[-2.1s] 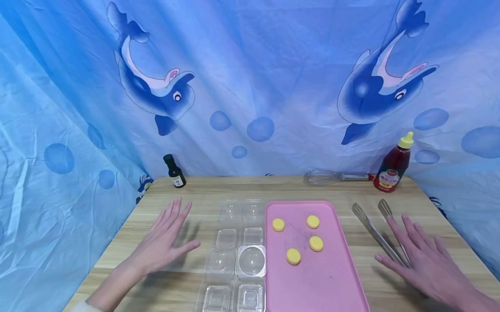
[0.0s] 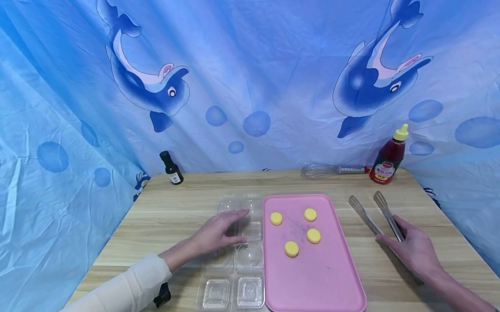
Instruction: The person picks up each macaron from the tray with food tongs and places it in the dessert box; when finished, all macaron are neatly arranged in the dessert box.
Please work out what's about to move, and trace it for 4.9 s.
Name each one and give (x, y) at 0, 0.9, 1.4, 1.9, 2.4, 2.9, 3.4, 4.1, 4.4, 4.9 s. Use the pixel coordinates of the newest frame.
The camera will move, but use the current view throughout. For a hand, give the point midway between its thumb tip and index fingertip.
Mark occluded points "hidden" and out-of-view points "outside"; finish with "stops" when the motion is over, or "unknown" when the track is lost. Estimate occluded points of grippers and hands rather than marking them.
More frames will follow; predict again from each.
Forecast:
metal food tongs: (386, 234) (380, 226) (360, 210) (331, 212) (313, 221) (306, 223) (304, 222) (297, 218) (287, 221) (279, 224)
yellow macaron: (276, 218) (276, 218) (276, 218) (276, 218) (276, 218) (276, 218) (276, 216) (270, 214) (260, 218) (251, 223)
right hand: (387, 224) (386, 225) (364, 215) (330, 215) (315, 226) (304, 229) (303, 228) (300, 223) (289, 227) (278, 230)

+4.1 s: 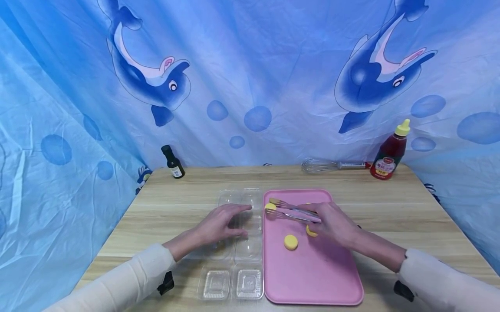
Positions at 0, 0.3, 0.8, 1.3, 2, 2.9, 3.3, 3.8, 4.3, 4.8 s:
metal food tongs: (297, 213) (287, 216) (279, 219) (278, 218) (280, 216) (327, 209) (334, 214) stops
yellow macaron: (270, 209) (261, 213) (251, 217) (250, 217) (249, 222) stops
left hand: (244, 222) (245, 222) (244, 222) (244, 220) (244, 220) (235, 212) (220, 216) (217, 220) stops
right hand: (299, 218) (288, 222) (278, 224) (276, 223) (279, 221) (328, 217) (337, 220) stops

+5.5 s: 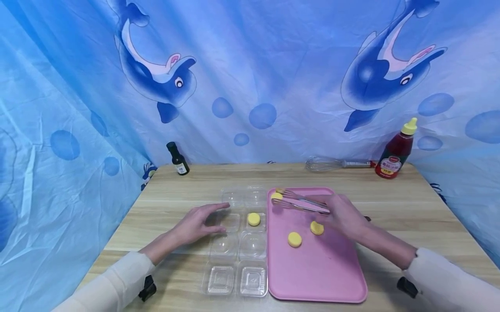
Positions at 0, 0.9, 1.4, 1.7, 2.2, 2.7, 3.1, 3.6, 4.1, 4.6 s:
metal food tongs: (305, 203) (260, 216) (258, 216) (258, 216) (263, 212) (288, 207) (316, 210) (342, 226) (347, 229) (348, 230)
yellow macaron: (277, 198) (230, 215) (229, 215) (233, 218) stops
left hand: (222, 219) (222, 218) (222, 218) (222, 218) (223, 219) (225, 219) (224, 213) (232, 225) (242, 260) (243, 281)
right hand: (303, 208) (258, 218) (255, 218) (255, 218) (262, 214) (283, 209) (313, 215) (339, 232) (346, 235) (349, 238)

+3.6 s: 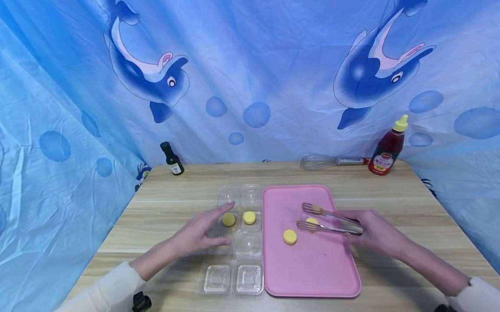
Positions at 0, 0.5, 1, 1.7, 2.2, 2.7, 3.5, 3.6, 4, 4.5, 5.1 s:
metal food tongs: (336, 223) (341, 226) (342, 227) (338, 223) (312, 234) (294, 258) (284, 267) (284, 267) (290, 266) (283, 270) (281, 271)
yellow macaron: (312, 224) (312, 224) (311, 224) (307, 219) (278, 234) (257, 263) (249, 276) stops
left hand: (227, 225) (237, 259) (239, 279) stops
right hand: (333, 229) (340, 232) (342, 235) (339, 229) (314, 240) (292, 260) (279, 272) (279, 272) (284, 270) (276, 278) (265, 285)

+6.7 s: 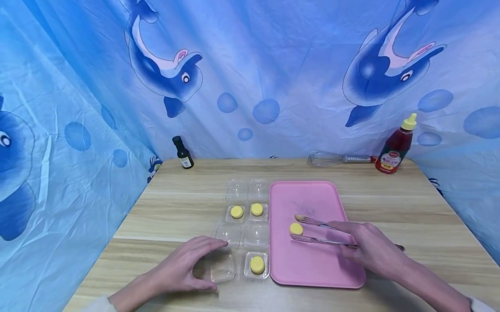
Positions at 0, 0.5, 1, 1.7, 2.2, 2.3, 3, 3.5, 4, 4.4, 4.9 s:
metal food tongs: (335, 235) (336, 234) (335, 233) (324, 232) (290, 249) (283, 252) (262, 255) (262, 254) (264, 254) (275, 245) (302, 231)
yellow macaron: (296, 230) (296, 229) (296, 229) (284, 228) (248, 253) (242, 256) (224, 262) stops
right hand: (329, 242) (328, 241) (329, 239) (320, 237) (286, 253) (278, 256) (257, 261) (257, 261) (257, 260) (271, 250) (298, 235)

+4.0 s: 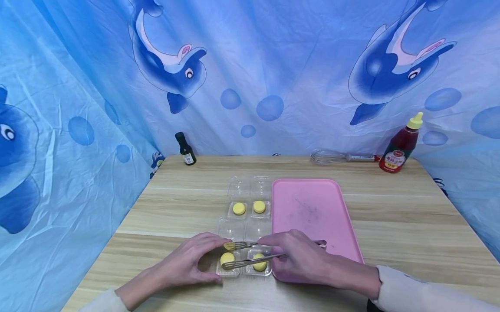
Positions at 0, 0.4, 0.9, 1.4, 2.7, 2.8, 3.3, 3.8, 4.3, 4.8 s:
metal food tongs: (266, 252) (278, 243) (305, 230) (343, 207) (389, 218) (391, 218) stops
left hand: (221, 263) (221, 263) (222, 262) (223, 258) (225, 240) (226, 238) (234, 215) (238, 183) (246, 181) (250, 183)
right hand: (260, 257) (273, 248) (301, 233) (341, 213) (390, 215) (391, 215) (387, 216) (320, 181) (277, 184) (267, 183)

